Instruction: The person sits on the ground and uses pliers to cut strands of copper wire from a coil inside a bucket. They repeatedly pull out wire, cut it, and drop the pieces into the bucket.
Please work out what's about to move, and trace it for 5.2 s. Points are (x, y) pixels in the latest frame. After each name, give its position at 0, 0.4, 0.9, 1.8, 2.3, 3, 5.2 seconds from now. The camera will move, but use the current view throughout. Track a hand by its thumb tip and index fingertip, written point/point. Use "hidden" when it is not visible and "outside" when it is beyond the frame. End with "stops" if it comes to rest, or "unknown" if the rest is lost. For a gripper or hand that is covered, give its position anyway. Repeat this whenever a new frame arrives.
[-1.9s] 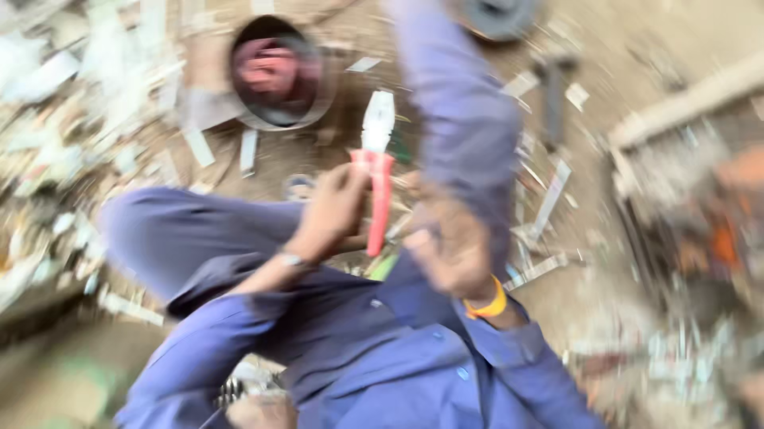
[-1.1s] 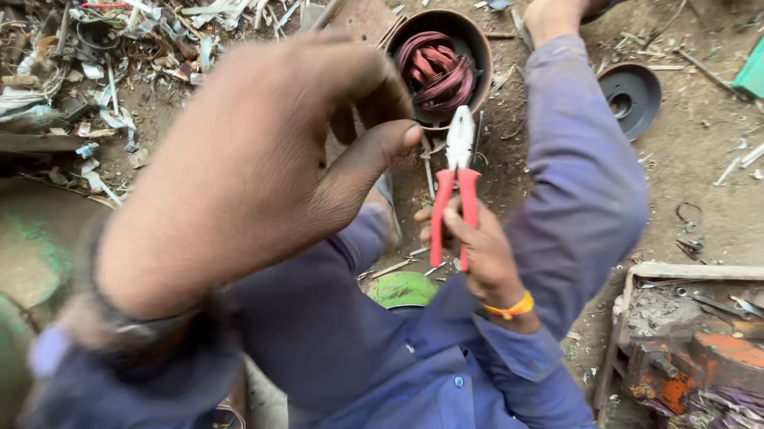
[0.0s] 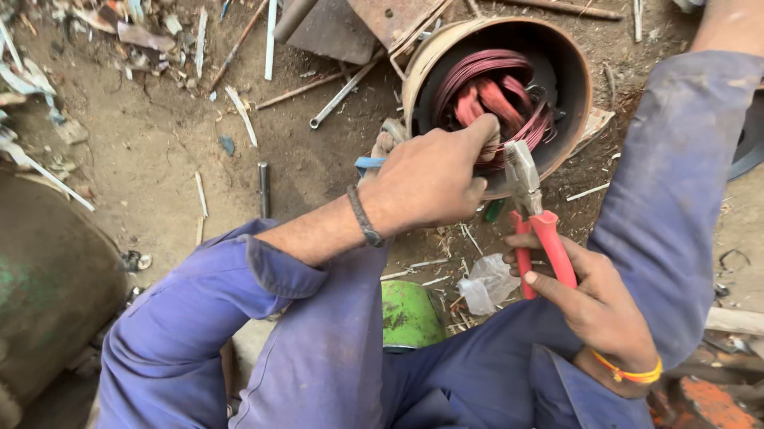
red-handled pliers: (534, 216) (540, 218) (532, 212) (525, 197) (537, 198) (557, 252) (436, 189)
left hand: (477, 182)/(484, 144) (481, 182)/(475, 147) (487, 184)/(468, 154) (500, 216)/(483, 163) (501, 220)/(487, 161) (480, 180)/(476, 163) unknown
right hand: (529, 280)/(514, 244) (533, 279)/(520, 239) (524, 275)/(515, 232) (498, 246)/(492, 207) (509, 227)/(493, 226) (540, 284)/(528, 251) (428, 208)/(432, 165)

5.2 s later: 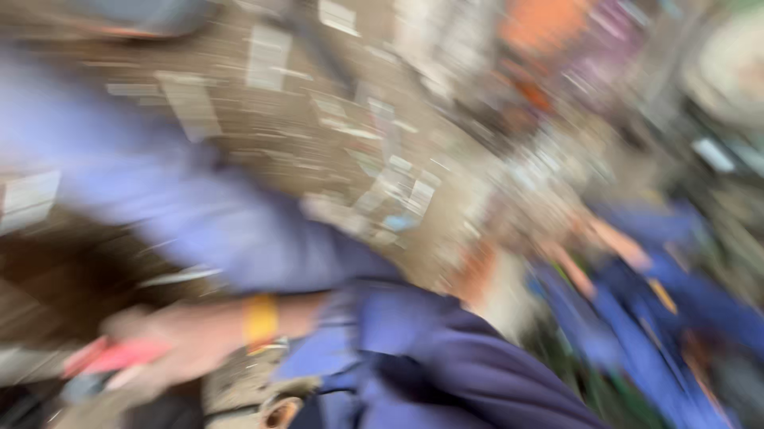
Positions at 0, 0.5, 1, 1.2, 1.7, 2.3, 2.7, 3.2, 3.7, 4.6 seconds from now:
red-handled pliers: (105, 360) (157, 303) (170, 296) (161, 306) (121, 320) (98, 328) (111, 321) (124, 298) (116, 314) (112, 317)
right hand: (112, 387)/(71, 362) (192, 324)/(191, 325) (219, 329)/(187, 309) (211, 335)/(183, 312) (172, 347)/(153, 323) (138, 348)/(133, 330) (146, 344)/(159, 324) (160, 323)/(189, 311) (143, 338)/(162, 320) (147, 339)/(177, 331)

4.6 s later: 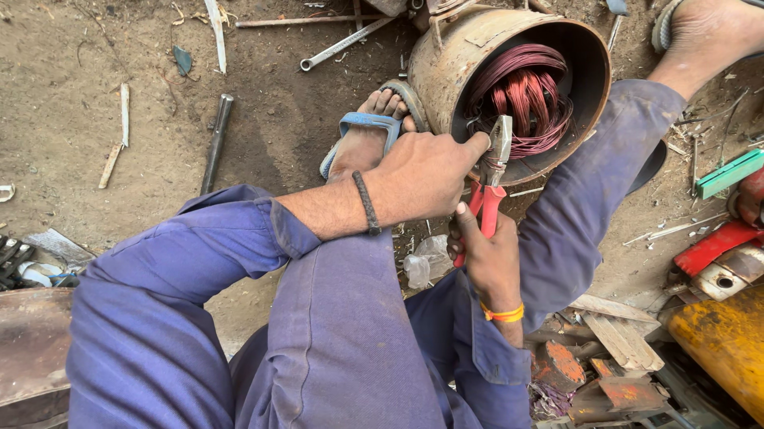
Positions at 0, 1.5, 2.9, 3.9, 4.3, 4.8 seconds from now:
red-handled pliers: (489, 187) (485, 219) (479, 197) (491, 235) (561, 244) (540, 229)
left hand: (457, 188)/(473, 144) (452, 186)/(479, 153) (457, 184)/(465, 156) (453, 168)/(464, 146) (460, 133)/(460, 123) (462, 144)/(480, 130)
right hand: (459, 205)/(455, 222) (471, 243)/(466, 243) (459, 212)/(446, 212) (476, 249)/(461, 227) (547, 258)/(532, 221) (534, 243)/(508, 210)

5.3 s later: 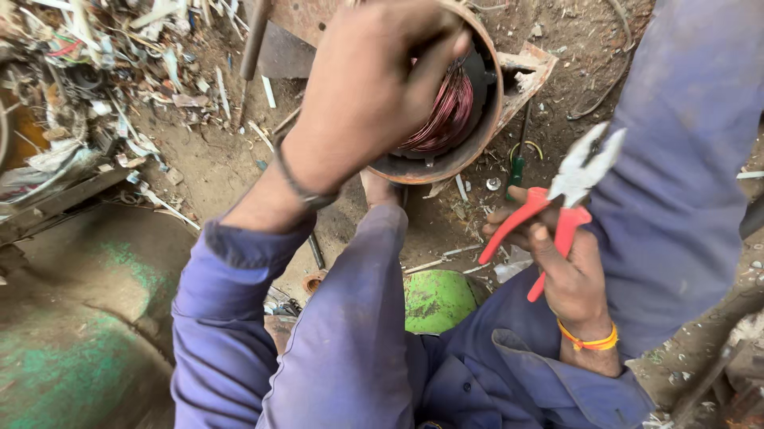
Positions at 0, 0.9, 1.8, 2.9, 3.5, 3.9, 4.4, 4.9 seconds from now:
red-handled pliers: (557, 206) (512, 205) (500, 215) (498, 225) (515, 172) (538, 159) (522, 139) (550, 143)
left hand: (447, 50)/(436, 39) (425, 89)/(420, 96) (475, 87)/(445, 127) (410, 143)/(423, 129) (426, 144)/(434, 132) (438, 160)/(444, 141) (441, 169)/(440, 143) (436, 158)/(442, 145)
right hand: (537, 226)/(515, 194) (501, 226)/(487, 210) (492, 238)/(482, 230) (492, 273)/(479, 228) (518, 235)/(517, 192) (541, 229)/(538, 179) (518, 193)/(519, 166) (532, 180)/(544, 199)

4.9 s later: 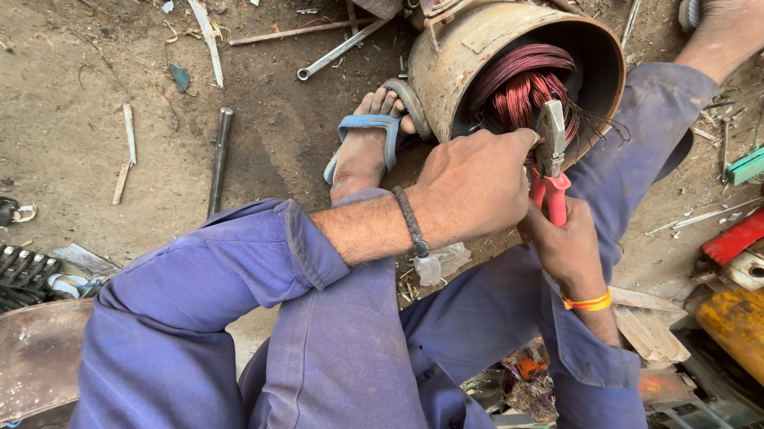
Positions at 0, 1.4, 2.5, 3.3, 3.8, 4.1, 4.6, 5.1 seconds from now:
red-handled pliers: (549, 179) (589, 228) (566, 227) (501, 212) (513, 210) (526, 232) (536, 241) (564, 225)
left hand: (518, 174)/(517, 161) (490, 178)/(525, 144) (612, 61)/(620, 54) (501, 166)/(511, 132) (515, 135)/(504, 129) (506, 136)/(506, 133) (519, 146)/(520, 133) (530, 154)/(524, 139)
right hand: (525, 203)/(526, 219) (569, 253)/(558, 203) (562, 256)/(533, 201) (492, 238)/(481, 207) (502, 239)/(487, 211) (517, 260)/(509, 238) (526, 305)/(508, 253) (555, 286)/(546, 235)

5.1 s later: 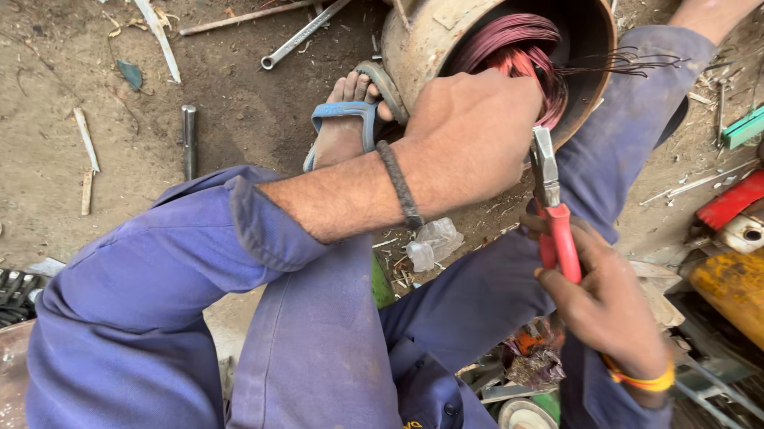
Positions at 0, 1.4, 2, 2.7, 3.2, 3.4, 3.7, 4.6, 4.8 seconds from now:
red-handled pliers: (553, 210) (532, 159) (524, 158) (522, 171) (522, 184) (536, 177) (532, 173) (616, 173) (625, 176)
left hand: (512, 138)/(506, 121) (481, 108)/(472, 107) (479, 118)/(466, 116) (489, 130)/(475, 122) (474, 97)/(462, 87) (469, 91)/(459, 84) (471, 99)/(459, 91) (594, 77)/(570, 74) (541, 128)/(590, 44)
right hand: (546, 274)/(535, 221) (500, 197)/(511, 198) (501, 193)/(496, 202) (517, 208)/(483, 205) (525, 227)/(496, 216) (524, 234)/(502, 221) (575, 245)/(530, 238) (604, 210)/(591, 146) (612, 211)/(597, 145)

